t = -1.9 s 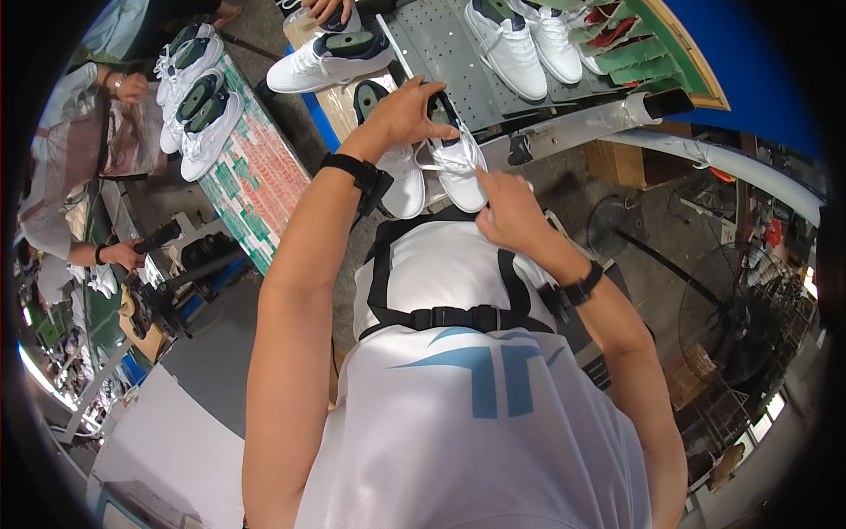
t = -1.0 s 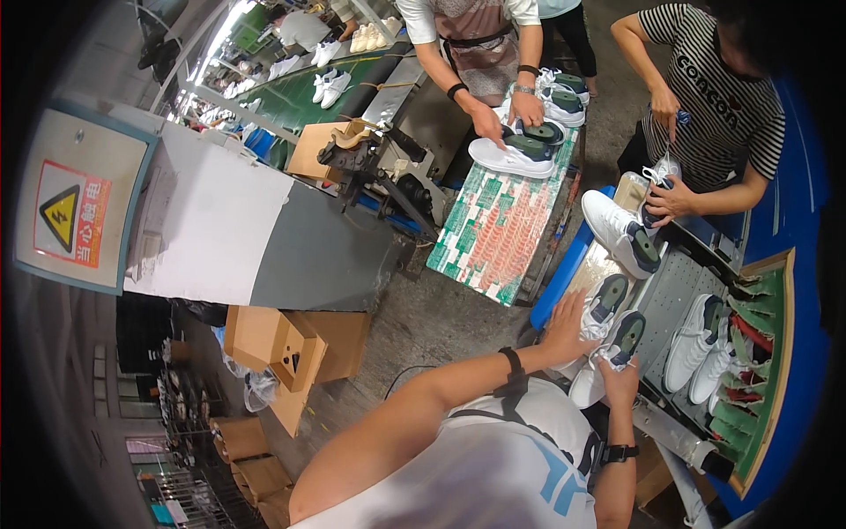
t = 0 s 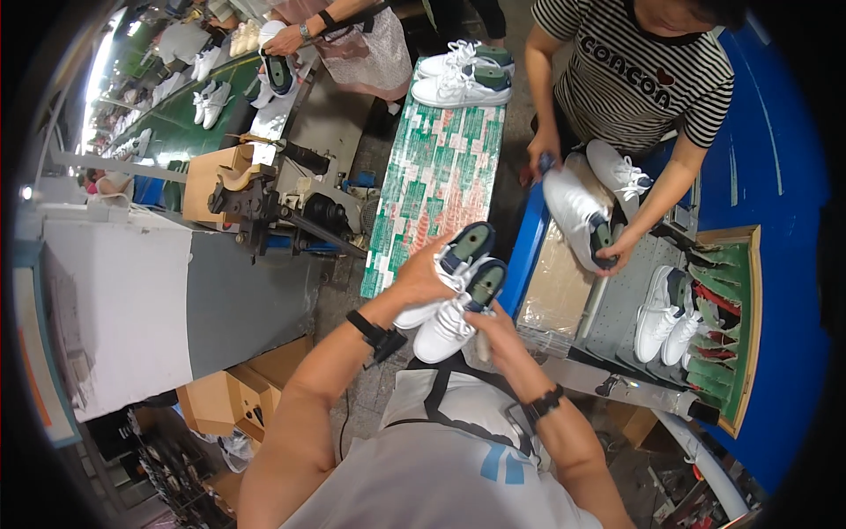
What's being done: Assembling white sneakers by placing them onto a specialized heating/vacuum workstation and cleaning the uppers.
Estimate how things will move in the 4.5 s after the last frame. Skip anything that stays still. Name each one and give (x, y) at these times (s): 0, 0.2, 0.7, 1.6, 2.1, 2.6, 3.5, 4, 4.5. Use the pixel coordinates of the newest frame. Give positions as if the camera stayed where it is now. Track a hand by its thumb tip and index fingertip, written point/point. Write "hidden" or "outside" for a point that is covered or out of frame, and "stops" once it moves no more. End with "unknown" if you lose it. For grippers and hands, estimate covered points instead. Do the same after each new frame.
white sneaker with green last: (447, 271) (431, 248) (437, 224) (456, 117) (459, 109) stops
white sneaker with green last: (459, 312) (427, 298) (431, 266) (443, 159) (442, 141) stops
white sneaker with green last: (658, 312) (658, 312) (658, 312) (658, 312) (658, 312) (658, 304) (552, 332) stops
white sneaker with green last: (682, 333) (682, 333) (682, 333) (682, 333) (682, 333) (683, 317) (601, 351) (589, 345) (587, 346)
small white-handled lace hook: (482, 344) (448, 323) (430, 304) (444, 239) (649, 371) hidden hidden (576, 371) (579, 373)
left hand: (464, 294)/(463, 236) (432, 273)/(445, 224) (427, 242)/(451, 211) (435, 131)/(460, 109) (448, 184)/(457, 167) (657, 323)/(645, 277) (553, 341)/(542, 289) (544, 340)/(547, 330) (546, 330)/(548, 315)
right hand: (465, 317)/(474, 300) (438, 298)/(439, 296) (426, 282)/(429, 280) (444, 218)/(440, 214) (641, 360)/(647, 359) (663, 321)/(680, 322) (582, 360)/(605, 356) (567, 368)/(601, 351) (570, 369)/(605, 354)

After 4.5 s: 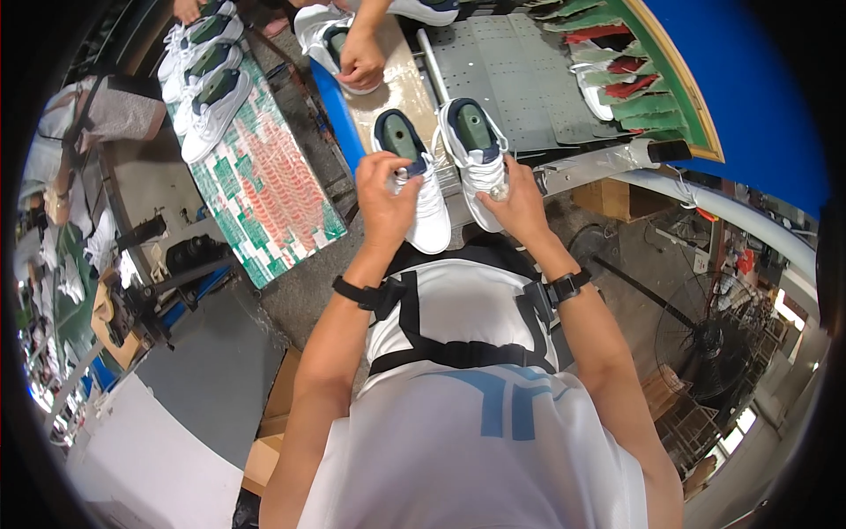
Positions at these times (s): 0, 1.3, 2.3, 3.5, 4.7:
small white-handled lace hook: (497, 193) (452, 226) (460, 212) (466, 236) (514, 274)
left hand: (417, 179)/(403, 165) (343, 160)/(326, 129) (426, 166)/(408, 108) (427, 165)/(416, 127) (428, 156)/(409, 111)
right hand: (484, 196)/(509, 156) (446, 244)/(438, 182) (438, 240)/(438, 197) (458, 253)/(463, 207) (506, 291)/(502, 244)

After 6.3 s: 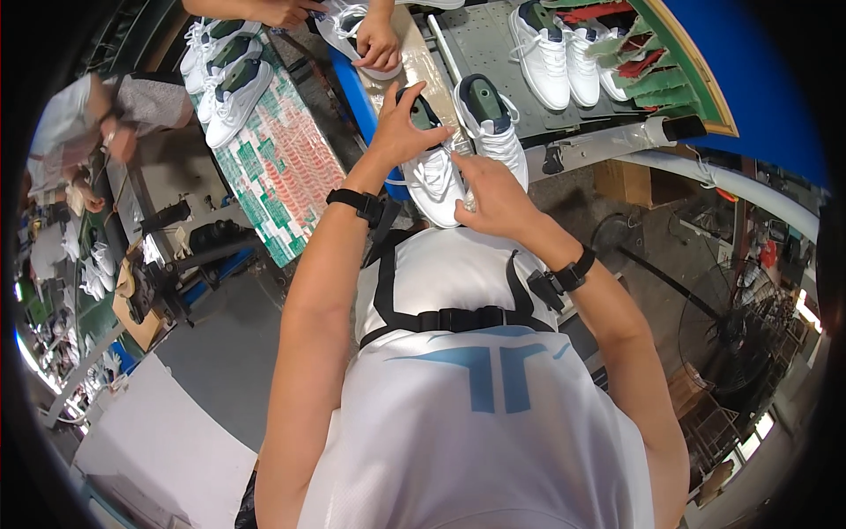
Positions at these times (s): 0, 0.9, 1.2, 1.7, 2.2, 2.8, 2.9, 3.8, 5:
white sneaker with green last: (430, 161) (428, 159) (425, 152) (431, 159) (435, 158) (422, 151) (422, 151) (422, 151) (430, 142)
white sneaker with green last: (357, 37) (357, 37) (357, 37) (357, 37) (357, 37) (357, 37) (235, 151) (270, 134) (274, 134)
small white-handled lace hook: (467, 196) (463, 205) (448, 194) (474, 198) (492, 195) (493, 189) (487, 193) hidden hidden
left hand: (451, 133)/(424, 82) (444, 127)/(424, 80) (441, 122)/(421, 79) (448, 133)/(430, 86) (453, 130)/(436, 81) (355, 123)/(352, 118) (289, 122)/(265, 126) (249, 152)/(248, 147) (437, 167)/(383, 135)
right hand: (463, 201)/(459, 155) (461, 208)/(453, 160) (446, 214)/(438, 169) (475, 209)/(466, 160) (487, 210)/(480, 166) (481, 203)/(486, 158) (477, 207)/(484, 163) (449, 195)/(456, 163) (567, 66)/(587, 41)

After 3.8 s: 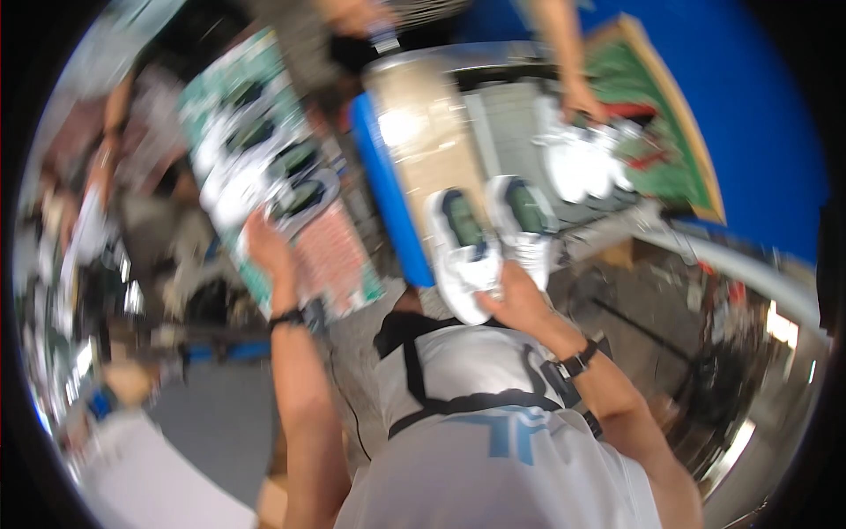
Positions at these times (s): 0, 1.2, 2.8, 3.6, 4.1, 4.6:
white sneaker with green last: hidden (621, 143) (608, 157) stops
small white-handled lace hook: hidden hidden (633, 155) (571, 268) (564, 276) hidden
left hand: (263, 217)/(261, 210) (472, 266)/(424, 230) (482, 261)/(435, 232) (439, 269)/(438, 257) (511, 246)/(497, 235) (515, 245)/(515, 261)
right hand: (483, 295)/(491, 263) (588, 158)/(609, 135) (620, 147)/(629, 135) (561, 274)/(561, 244) (552, 288)/(562, 244) (535, 277)/(542, 233)

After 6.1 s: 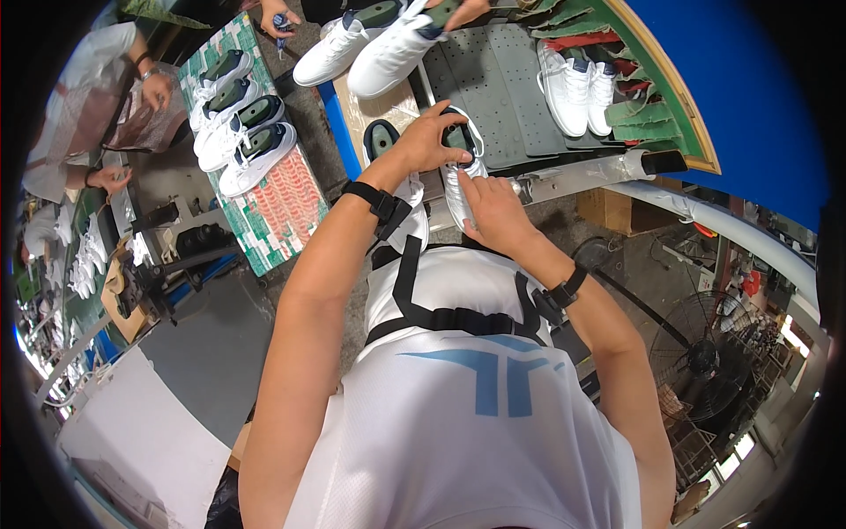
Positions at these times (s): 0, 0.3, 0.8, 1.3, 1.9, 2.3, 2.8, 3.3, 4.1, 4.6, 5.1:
white sneaker with green last: (461, 165) (457, 170) (467, 171) (473, 177) (462, 174) (456, 176) (460, 174) (465, 172) (462, 168) (473, 187) (466, 172)
small white-handled lace hook: hidden (469, 198) (480, 215) (505, 244) (490, 205) (493, 241) (522, 251) hidden hidden (530, 210) (505, 214)
left hand: (466, 164)/(464, 122) (464, 161)/(459, 119) (480, 156)/(472, 117) (484, 167)/(479, 125) (469, 162)/(464, 117) (457, 165)/(454, 126) (455, 170)/(454, 133) (454, 177)/(458, 136) (457, 177)/(457, 133) (473, 189)/(472, 141) (472, 164)/(462, 120)
right hand: (468, 224)/(461, 176) (459, 215)/(457, 175) (475, 230)/(460, 198) (506, 257)/(496, 239) (480, 214)/(487, 168) (485, 249)/(492, 201) (511, 256)/(507, 215) (622, 79)/(627, 78) (595, 94)/(605, 71) (519, 221)/(524, 194) (490, 226)/(501, 176)

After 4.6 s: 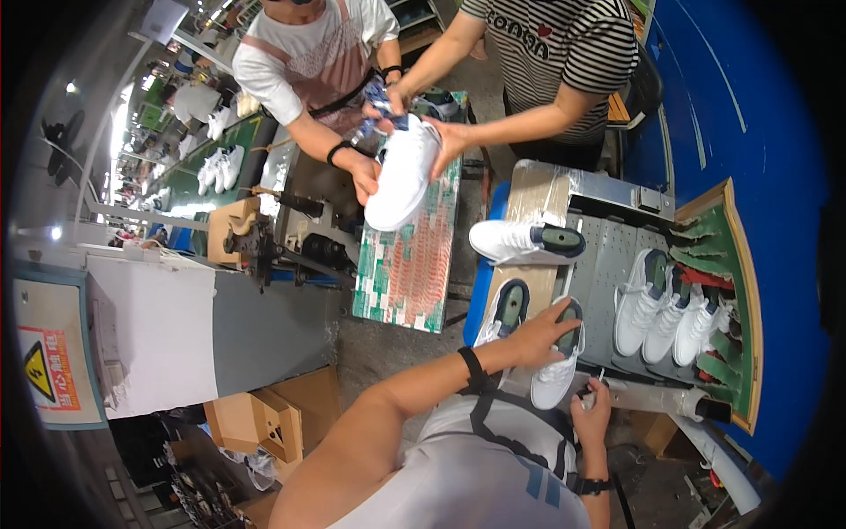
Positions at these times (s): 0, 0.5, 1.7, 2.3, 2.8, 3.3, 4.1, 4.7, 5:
small white-handled lace hook: (590, 394) (567, 391) (554, 441) (559, 381) (551, 402) (538, 393) (545, 408) (545, 409) hidden
left hand: (557, 358)/(578, 320) (568, 339)/(580, 298) (564, 335)/(578, 297) (563, 337)/(578, 297) (565, 336)/(579, 298) (567, 337)/(581, 299) (562, 337)/(579, 297) (561, 333)/(580, 294) (561, 351)/(575, 322)
right hand: (577, 398)/(593, 379) (551, 394)/(583, 360) (543, 444)/(563, 414) (552, 384)/(575, 354) (542, 404)/(565, 371) (528, 400)/(547, 372) (538, 408)/(562, 378) (536, 417)/(560, 384) (551, 376)/(589, 345)

